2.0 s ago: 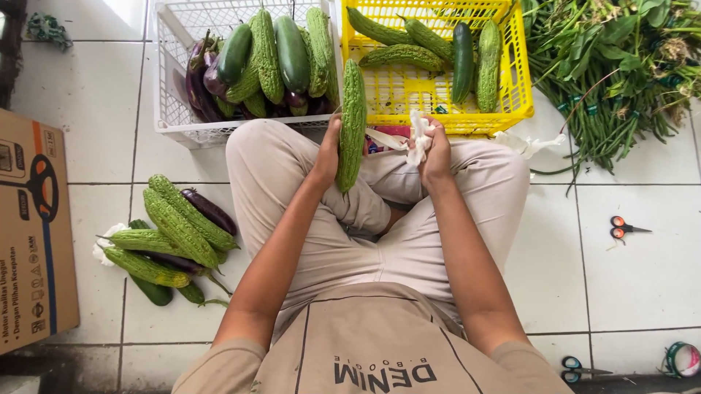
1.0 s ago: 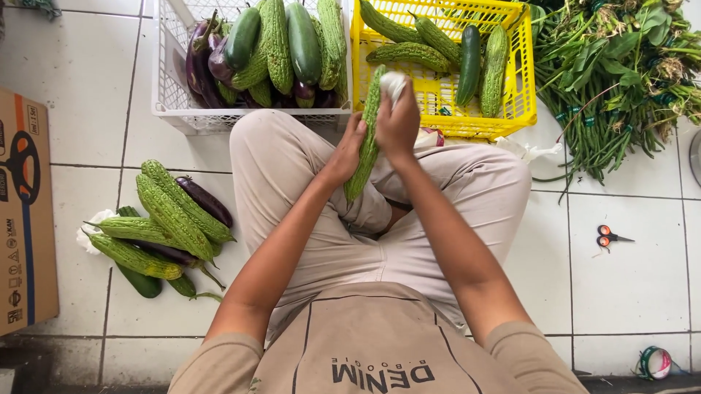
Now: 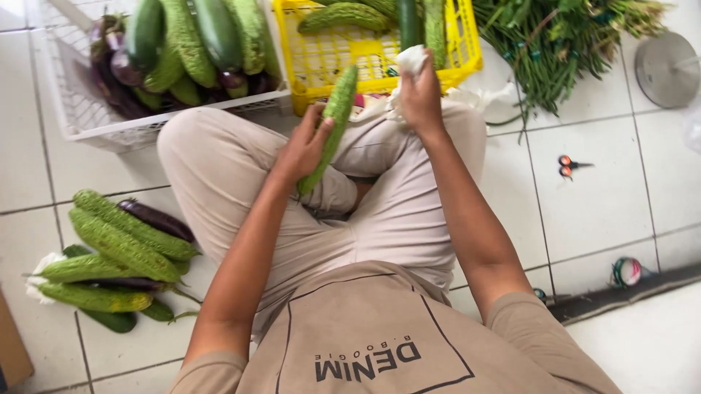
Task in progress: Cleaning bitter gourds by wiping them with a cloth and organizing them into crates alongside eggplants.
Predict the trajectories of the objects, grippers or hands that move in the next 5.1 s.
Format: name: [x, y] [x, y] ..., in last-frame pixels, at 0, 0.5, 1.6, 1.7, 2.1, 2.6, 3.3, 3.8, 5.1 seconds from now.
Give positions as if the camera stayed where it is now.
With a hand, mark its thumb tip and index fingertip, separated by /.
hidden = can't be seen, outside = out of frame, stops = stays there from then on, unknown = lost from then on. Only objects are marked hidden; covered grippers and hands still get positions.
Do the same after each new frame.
long light green bitter gourd: [332, 126] [322, 114] [338, 129] [338, 135] [335, 126] [334, 131] [332, 137] [332, 137] [323, 133]
crumpled white tissue: [412, 61] [405, 102] stops
white tissue wad: hidden hidden [348, 94] [349, 105] [326, 100] [319, 111] [331, 117] [352, 134] [331, 122]
left hand: [328, 122]/[326, 110] [320, 108]/[316, 95] [355, 145]/[335, 101] [357, 142]/[332, 111] [351, 131]/[327, 119] [357, 124]/[329, 118] [356, 134]/[330, 112] [350, 153]/[340, 144] [348, 144]/[341, 137]
right hand: [403, 70]/[409, 53] [366, 93]/[363, 89] [349, 95]/[358, 87] [345, 91]/[342, 67] [344, 44]/[336, 80] [336, 79]/[349, 60] [351, 70]/[333, 92] [323, 127]/[361, 126] [311, 83]/[334, 112]

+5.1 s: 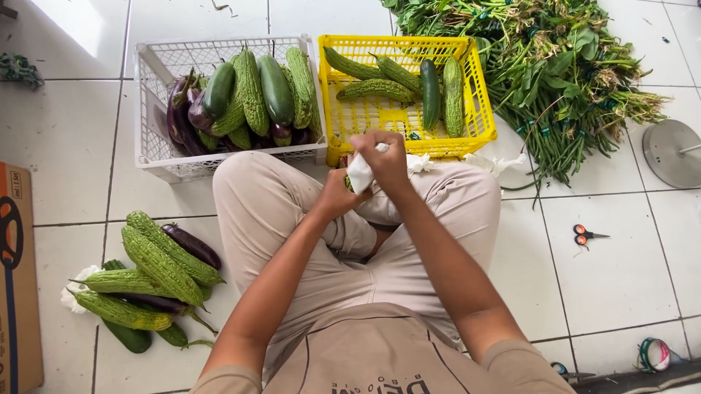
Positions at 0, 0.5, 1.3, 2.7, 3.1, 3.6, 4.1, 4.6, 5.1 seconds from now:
long light green bitter gourd: [350, 182] [354, 199] hidden hidden hidden hidden [346, 177] [349, 169] [345, 169]
white tissue wad: [361, 171] [380, 200] [364, 182] [372, 170] [392, 186] [387, 195] [372, 148] [363, 142] [359, 143]
left hand: [371, 192]/[365, 186] [369, 217]/[357, 213] [370, 197]/[367, 193] [374, 190]/[366, 190] [371, 208]/[368, 190] [361, 208]/[368, 189] [367, 185]/[363, 170] [368, 176]/[360, 171] [363, 176]/[356, 165]
right hand: [349, 140]/[364, 163] [355, 213]/[376, 208] [356, 153]/[367, 174] [371, 139]/[377, 165] [365, 201]/[384, 196] [361, 201]/[381, 196] [348, 148]/[365, 143] [357, 144]/[367, 125] [352, 141]/[356, 125]

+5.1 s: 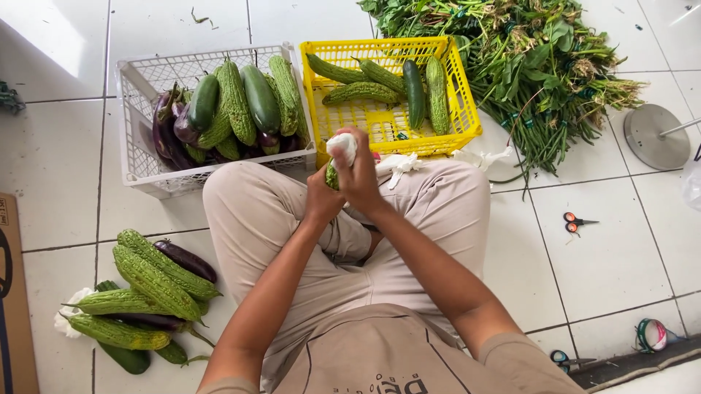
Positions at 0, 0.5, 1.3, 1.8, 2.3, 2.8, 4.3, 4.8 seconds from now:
long light green bitter gourd: [333, 175] [333, 178] [331, 171] [332, 175] [333, 179] [350, 185] [343, 194] [312, 173]
white tissue wad: [343, 148] [345, 158] [340, 140] [340, 148] [347, 148] [356, 147] [349, 146] [355, 132]
left hand: [351, 181]/[344, 171] [353, 180]/[344, 172] [351, 176]/[344, 174] [347, 175]/[341, 176] [352, 178]/[345, 177] [370, 193]/[360, 193] [360, 204]/[354, 203] [339, 186]/[331, 179]
right hand: [336, 147]/[338, 130] [332, 157]/[342, 146] [335, 142]/[332, 127] [325, 151]/[336, 131] [324, 155]/[340, 147] [336, 169]/[348, 165] [324, 149]/[340, 179] [331, 111]/[321, 128]

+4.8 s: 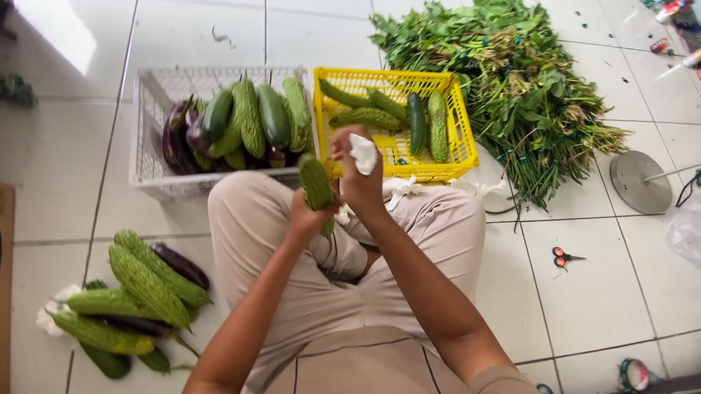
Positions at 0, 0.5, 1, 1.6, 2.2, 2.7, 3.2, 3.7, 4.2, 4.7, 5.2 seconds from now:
long light green bitter gourd: [318, 192] [204, 244] [125, 309] [162, 293] stops
curved green bitter gourd: [366, 117] [366, 117] [366, 117] [366, 117] [366, 117] [366, 117] [357, 116] [364, 86] [383, 78] [383, 90] [392, 116]
white tissue wad: [363, 153] [213, 231] [183, 270] [206, 227] [366, 129] [361, 142] [360, 173] [390, 157] [431, 140] [399, 206] [429, 184]
left hand: [342, 206]/[335, 199] [212, 257]/[200, 250] [143, 311]/[113, 332] [215, 234]/[195, 230] [347, 146]/[337, 142] [367, 180]/[357, 179] [359, 186]/[350, 188] [374, 167]/[368, 150] [381, 169]/[385, 143] [369, 171]/[372, 144] [384, 183]/[365, 163]
right hand: [343, 133]/[333, 148] [195, 227]/[169, 197] [178, 282]/[171, 274] [220, 236]/[209, 224] [359, 131]/[368, 128] [372, 153]/[369, 135] [377, 175]/[370, 159] [369, 157]/[378, 148] [409, 130]/[404, 141] [407, 213]/[401, 196] [428, 186]/[429, 170]

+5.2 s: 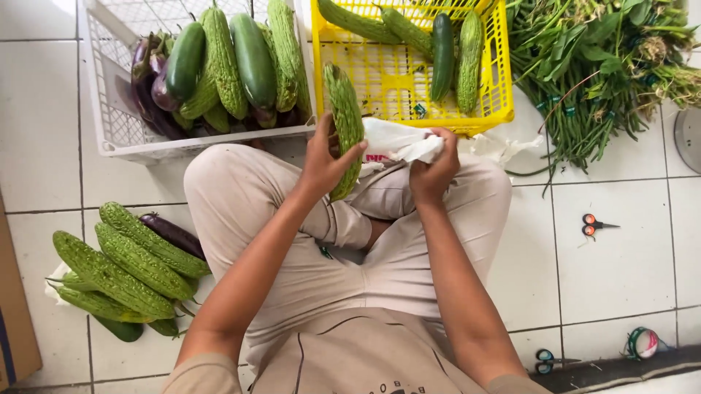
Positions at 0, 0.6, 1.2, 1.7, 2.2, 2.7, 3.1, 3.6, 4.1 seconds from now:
curved green bitter gourd: [346, 126] [362, 140] hidden hidden hidden [353, 165] [359, 154] [362, 125] [363, 140]
white tissue wad: [425, 148] [427, 164] [405, 131] [416, 121] [406, 133] [401, 111] [387, 123] [432, 118] hidden
white tissue sheet: [386, 138] [381, 124] [349, 138] [361, 131] [362, 118] [351, 110] [361, 100] [403, 119] [363, 135]
left hand: [365, 145]/[342, 111] [373, 167]/[357, 125] [378, 177]/[370, 137] [372, 177]/[372, 147] [362, 166]/[367, 143] [371, 171]/[357, 153] [373, 175]/[364, 136] [371, 158]/[354, 120] [374, 168]/[364, 128]
right hand: [424, 150]/[428, 129] [404, 176]/[389, 129] [364, 123]/[375, 116] [359, 115]/[378, 112] [342, 135]/[368, 126] [336, 118]/[355, 127] [354, 130]/[371, 115] [441, 114]/[424, 99] [390, 106]/[349, 120]

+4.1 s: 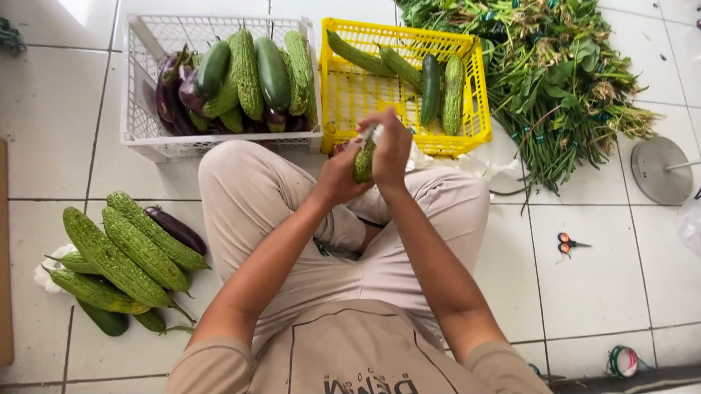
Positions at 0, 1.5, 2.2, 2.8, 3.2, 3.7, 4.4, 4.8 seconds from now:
curved green bitter gourd: [365, 158] [372, 161] [346, 148] [352, 152] [342, 160] [341, 160] [343, 161] [324, 141]
white tissue sheet: [370, 134] [390, 141] [368, 145] [360, 142] [355, 141] [354, 142] [360, 149] [353, 143]
left hand: [374, 180]/[366, 145] [373, 188]/[373, 147] [356, 163]/[347, 126] [362, 162]/[342, 133] [356, 166]/[342, 139] [356, 162]/[342, 136] [356, 166]/[343, 152] [329, 144]/[326, 133]
right hand: [392, 110]/[359, 122] [397, 135]/[374, 140] [364, 143]/[358, 144] [369, 139]/[368, 153] [353, 133]/[359, 148] [352, 131]/[359, 144] [356, 138]/[360, 152] [356, 137]/[362, 151]

